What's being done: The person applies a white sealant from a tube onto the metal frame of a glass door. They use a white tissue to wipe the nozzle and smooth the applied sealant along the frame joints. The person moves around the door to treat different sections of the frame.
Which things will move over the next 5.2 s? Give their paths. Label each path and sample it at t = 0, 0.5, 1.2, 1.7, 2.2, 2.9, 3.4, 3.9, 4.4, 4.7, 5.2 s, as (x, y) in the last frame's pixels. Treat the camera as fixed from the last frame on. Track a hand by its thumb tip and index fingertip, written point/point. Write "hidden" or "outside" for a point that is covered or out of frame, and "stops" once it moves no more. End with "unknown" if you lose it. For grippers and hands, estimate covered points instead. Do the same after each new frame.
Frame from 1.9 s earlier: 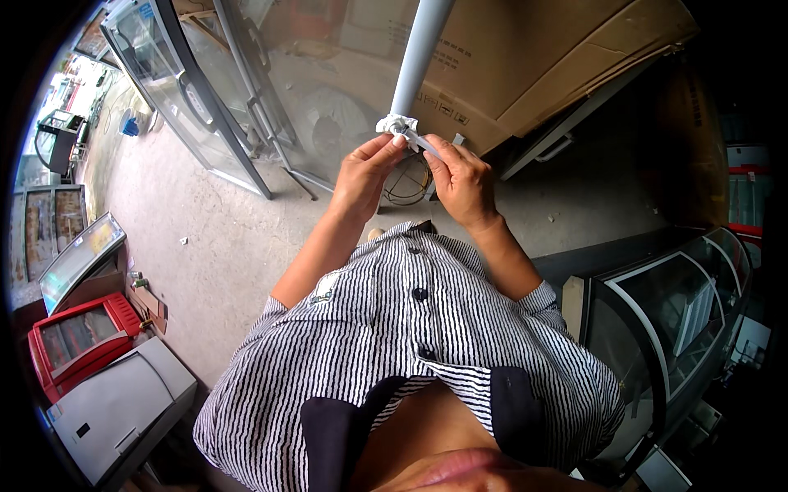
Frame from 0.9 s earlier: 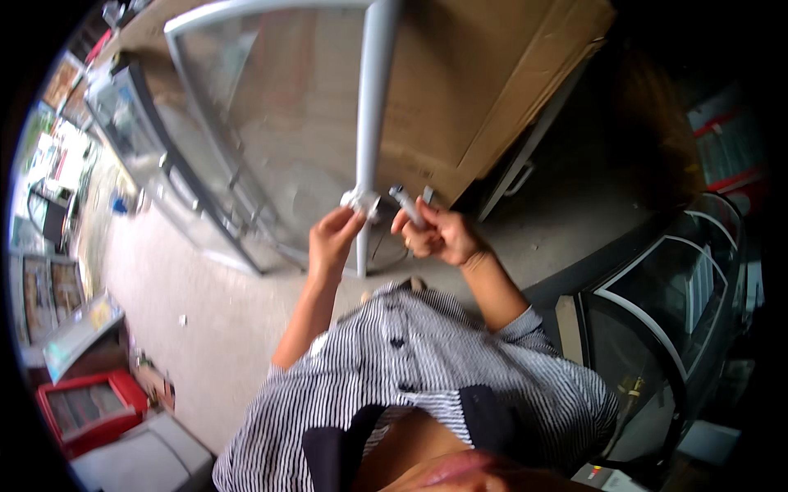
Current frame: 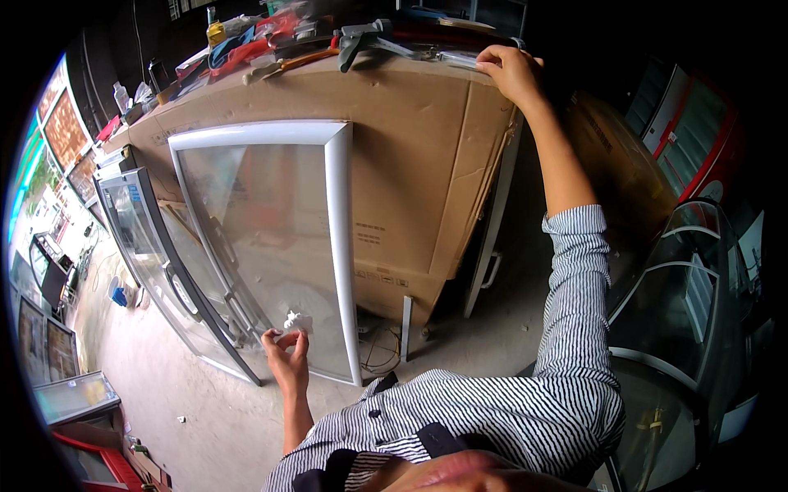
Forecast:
small sealant tube: (462, 58) (463, 60) (439, 85) (439, 85) (439, 85) hidden hidden hidden hidden hidden hidden
crumpled white tissue wad: (295, 322) (295, 323) (287, 324) (286, 329) (282, 341) (269, 386) (222, 395) (156, 393) (116, 332) (108, 297) (125, 237)
twisted white tissue piece: hidden hidden hidden hidden hidden hidden hidden hidden (182, 118) (192, 115) (128, 182)
left hand: (302, 334)/(281, 332) (300, 332)/(279, 331) (293, 335)/(280, 330) (294, 338)/(283, 331) (291, 345)/(277, 343) (275, 381)/(265, 396) (224, 387)/(224, 409) (159, 387)/(155, 406) (119, 329)/(111, 342) (110, 297)/(99, 305) (125, 237)/(125, 243)
right hand: (480, 64)/(485, 62) (484, 64)/(490, 55) (493, 50)/(504, 38) (501, 52)/(510, 40) (340, 222)/(331, 211) (286, 262)/(272, 257) (197, 245)/(188, 240) (136, 241)/(135, 239) (190, 131)/(190, 130) (196, 116)/(199, 113) (137, 179)/(138, 177)

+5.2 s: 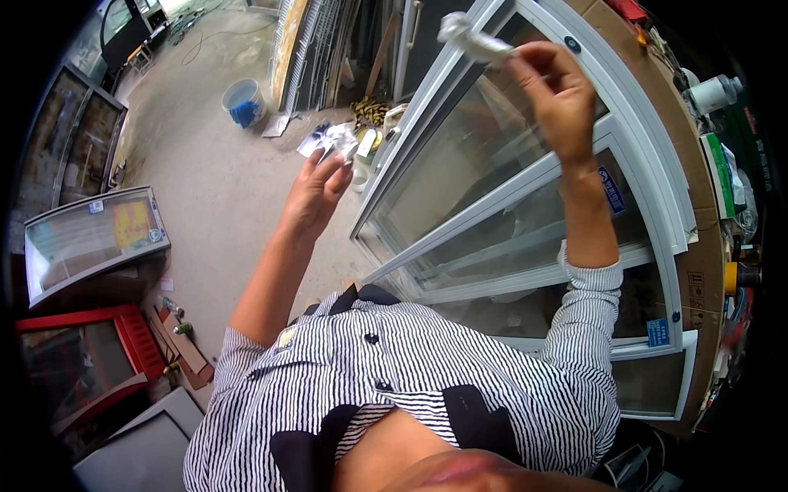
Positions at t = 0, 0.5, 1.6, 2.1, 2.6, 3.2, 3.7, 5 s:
crumpled white tissue wad: (337, 143) (324, 150) hidden (179, 319) (213, 216) (154, 190) (148, 86) (162, 26)
twisted white tissue piece: (470, 39) (340, 150) hidden hidden hidden hidden hidden hidden
white tissue sheet: (731, 166) (731, 166) (745, 151) hidden (353, 115) (196, 192) (177, 95) (177, 36)
left hand: (337, 158)/(330, 148) (336, 172)/(318, 158) (200, 239)/(201, 238) (179, 266)/(180, 263) (209, 233)/(238, 209) (149, 200)/(159, 189) (144, 93)/(151, 89) (159, 28)/(163, 27)
right hand: (512, 64)/(515, 56) (356, 172)/(356, 167) (750, 163)/(750, 166) unknown

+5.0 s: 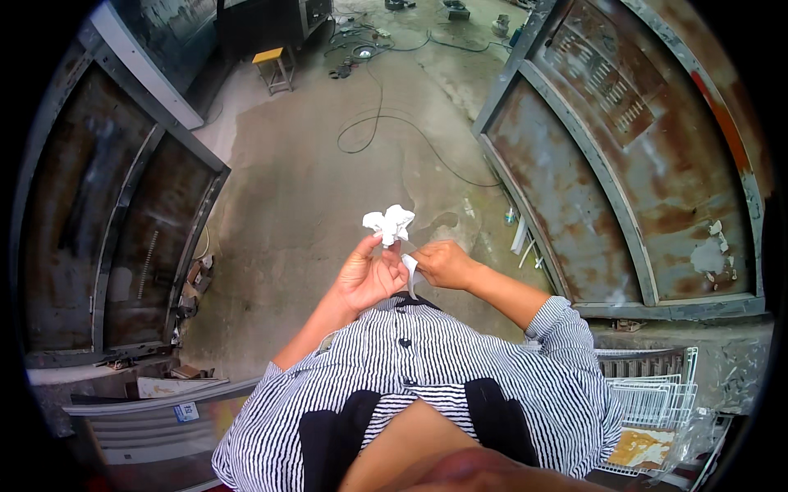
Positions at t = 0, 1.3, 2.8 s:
crumpled white tissue wad: (390, 224) outside outside
white tissue sheet: (410, 271) (446, 7) outside
left hand: (379, 235)/(392, 233) outside outside
right hand: (418, 267)/(421, 260) (450, 8)/(451, 4) outside

